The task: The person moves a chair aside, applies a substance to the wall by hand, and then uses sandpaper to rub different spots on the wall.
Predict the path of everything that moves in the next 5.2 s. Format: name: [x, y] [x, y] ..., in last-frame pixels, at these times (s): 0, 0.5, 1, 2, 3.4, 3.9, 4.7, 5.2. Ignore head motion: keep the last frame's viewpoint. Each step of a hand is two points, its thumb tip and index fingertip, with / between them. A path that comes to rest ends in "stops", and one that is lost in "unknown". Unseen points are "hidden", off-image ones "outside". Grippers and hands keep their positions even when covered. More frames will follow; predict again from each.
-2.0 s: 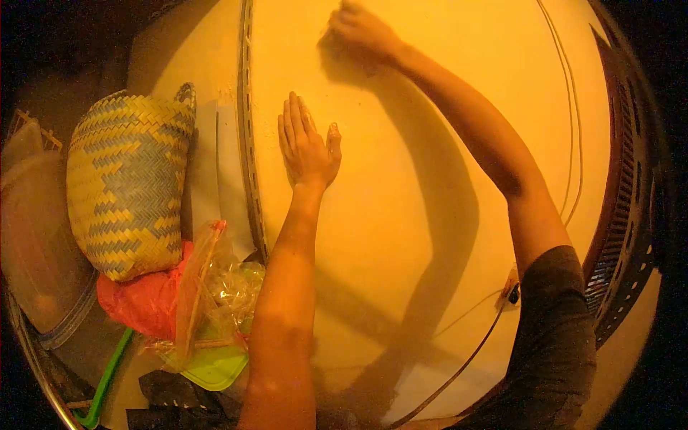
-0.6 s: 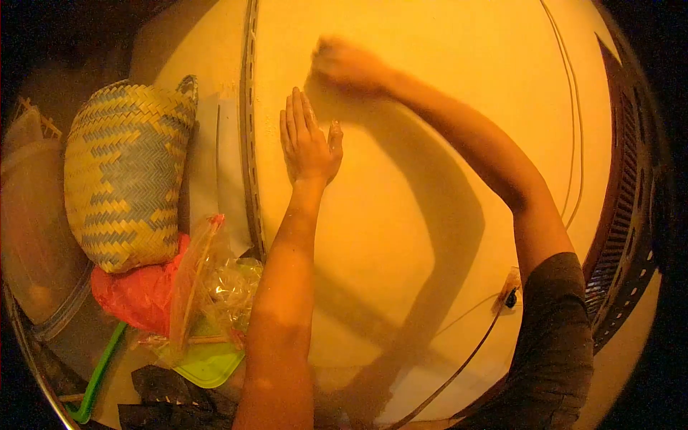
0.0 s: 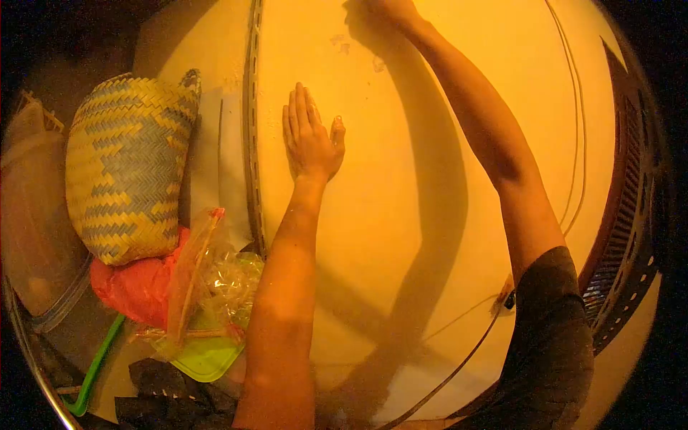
small worn piece of sandpaper: [349, 27] [371, 10] [353, 77] [402, 22] [383, 117] [394, 139] [392, 251] [402, 266]
left hand: [338, 116]/[305, 88] [339, 118]/[304, 88] [340, 122]/[306, 88] [333, 126]/[307, 88] [333, 126]/[307, 88] [332, 124]/[306, 87] [401, 248]/[392, 256] [397, 270]/[391, 266]
right hand: [342, 9]/[349, 6] [342, 71]/[341, 67] [364, 88]/[359, 80] [390, 43]/[398, 41] [393, 117]/[390, 111] [398, 154]/[400, 149] [394, 261]/[393, 240] [411, 280]/[399, 258]

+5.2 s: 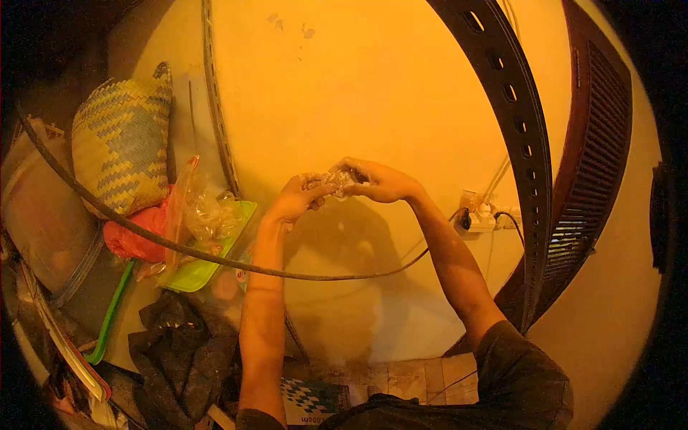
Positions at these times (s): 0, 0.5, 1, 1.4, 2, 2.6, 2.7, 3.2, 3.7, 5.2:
small worn piece of sandpaper: [339, 183] [340, 179] [328, 154] [316, 94] [301, 26] [312, 63] [315, 64] [316, 42] [299, 33] [302, 62]
left hand: [334, 186]/[332, 186] [342, 196]/[340, 186] [334, 163]/[316, 134] [319, 108]/[312, 81] [310, 45]/[297, 26] [319, 73]/[308, 52] [322, 76]/[313, 54] [318, 51]/[304, 32] [311, 47]/[292, 29] [316, 78]/[300, 53]
right hand: [345, 192]/[335, 176] [340, 170]/[345, 181] [331, 144]/[339, 161] [314, 84]/[321, 101] [363, 66]/[378, 39] [364, 68]/[378, 40] stops

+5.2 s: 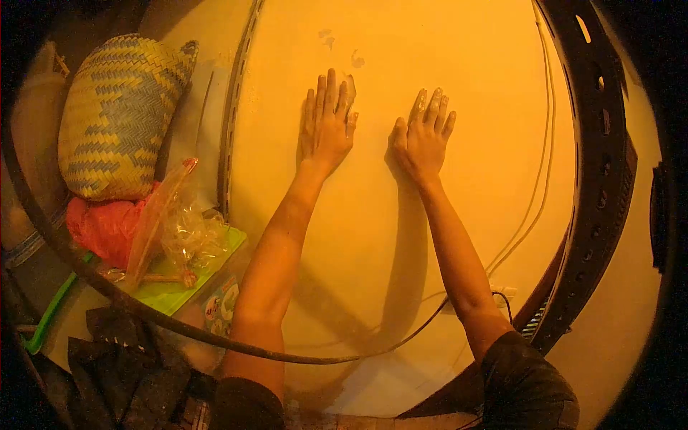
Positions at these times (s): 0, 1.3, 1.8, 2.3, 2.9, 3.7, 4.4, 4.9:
small worn piece of sandpaper: [344, 90] [334, 11] [340, 19] [365, 62] [341, 34] [336, 50] [354, 77] [370, 100]
left hand: [353, 113]/[345, 80] [338, 28]/[325, 9] [346, 37]/[331, 15] [365, 75]/[355, 51] [343, 52]/[329, 28] [339, 69]/[325, 46] [347, 94]/[336, 70] [367, 117]/[363, 88]

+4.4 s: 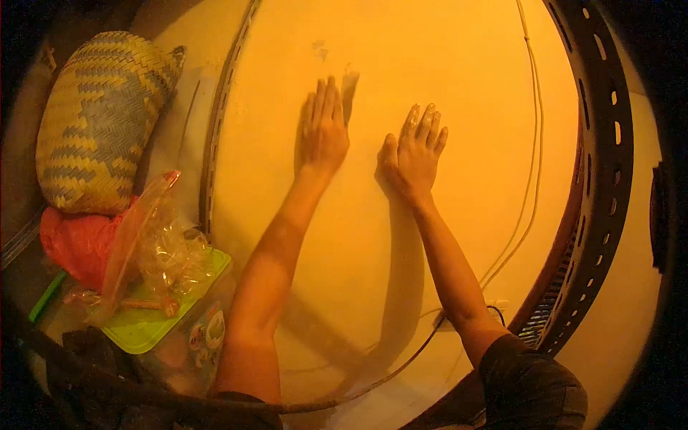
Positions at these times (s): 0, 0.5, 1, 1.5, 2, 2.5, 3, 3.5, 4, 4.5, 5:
small worn piece of sandpaper: [347, 90] [362, 115] [356, 49] [370, 92] [379, 91] [369, 112] [382, 101] [386, 89] [387, 81] [358, 102] [391, 67]
left hand: [339, 108]/[329, 83] [359, 133]/[355, 103] [359, 53]/[353, 30] [368, 111]/[372, 84] [375, 111]/[380, 84] [372, 124]/[367, 103] [377, 128]/[369, 103] [355, 115]/[337, 86] [349, 107]/[325, 86] [351, 108]/[324, 82] unknown
right hand: [389, 136]/[419, 108] [389, 135]/[418, 108] [389, 135]/[418, 107] [391, 135]/[418, 107] [396, 135]/[416, 107] [382, 126]/[371, 105] [396, 117]/[386, 98] [400, 99]/[380, 81] [385, 87]/[371, 72] [375, 123]/[354, 107] [388, 92]/[377, 81]

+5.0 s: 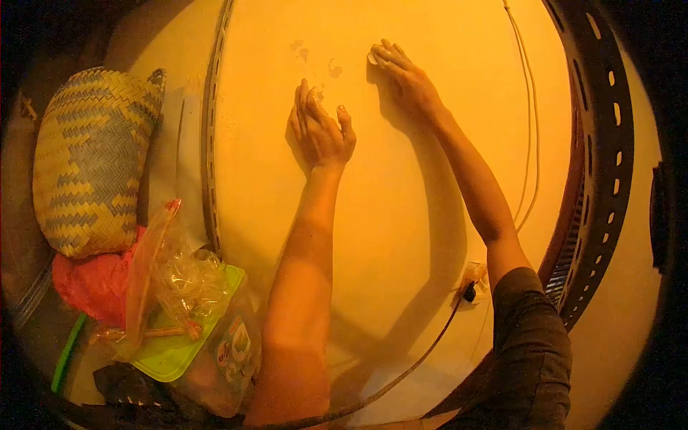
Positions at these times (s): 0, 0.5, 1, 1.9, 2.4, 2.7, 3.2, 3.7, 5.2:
small worn piece of sandpaper: [375, 57] [344, 100] [366, 51] [327, 62] [306, 84] [313, 65] [330, 43] [315, 95] [315, 38]
right hand: [376, 83]/[363, 73] [363, 115]/[347, 103] [369, 64]/[359, 49] [333, 80]/[322, 71] [318, 98]/[311, 98] [319, 83]/[303, 72] [325, 76]/[320, 52] [320, 116]/[306, 95] [318, 56]/[309, 39]

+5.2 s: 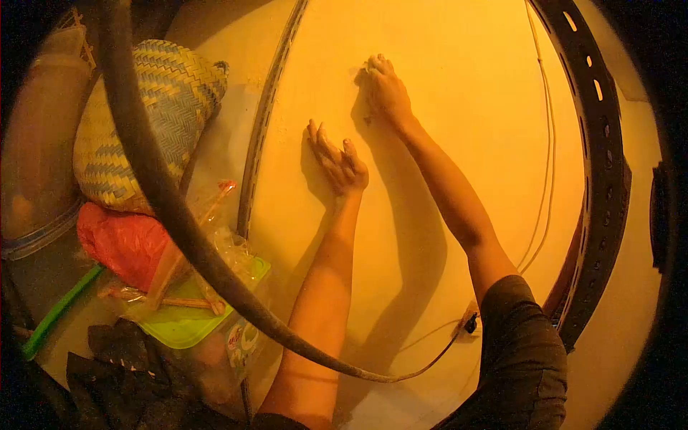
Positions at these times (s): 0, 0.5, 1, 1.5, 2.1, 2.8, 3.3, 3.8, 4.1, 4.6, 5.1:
small worn piece of sandpaper: [371, 68] [370, 76] [364, 135] [367, 107] [354, 100] [342, 142] [417, 263] [439, 371] [403, 408] [438, 360] [438, 113]
left hand: [347, 138]/[322, 124] [345, 138]/[322, 124] [346, 138]/[322, 124] [344, 137]/[322, 123] [345, 137]/[323, 124] [337, 175]/[321, 158] [335, 351]/[339, 340] [393, 420]/[389, 397] [405, 420]/[395, 407] [407, 412]/[403, 405] [367, 220]/[365, 190]
right hand: [371, 85]/[366, 67] [372, 90]/[364, 70] [370, 153]/[360, 129] [367, 124]/[356, 106] [356, 117]/[348, 99] [356, 157]/[340, 148] [420, 273]/[414, 261] [445, 366]/[439, 366] [418, 410]/[412, 403] [440, 378]/[434, 382] [439, 132]/[438, 114]

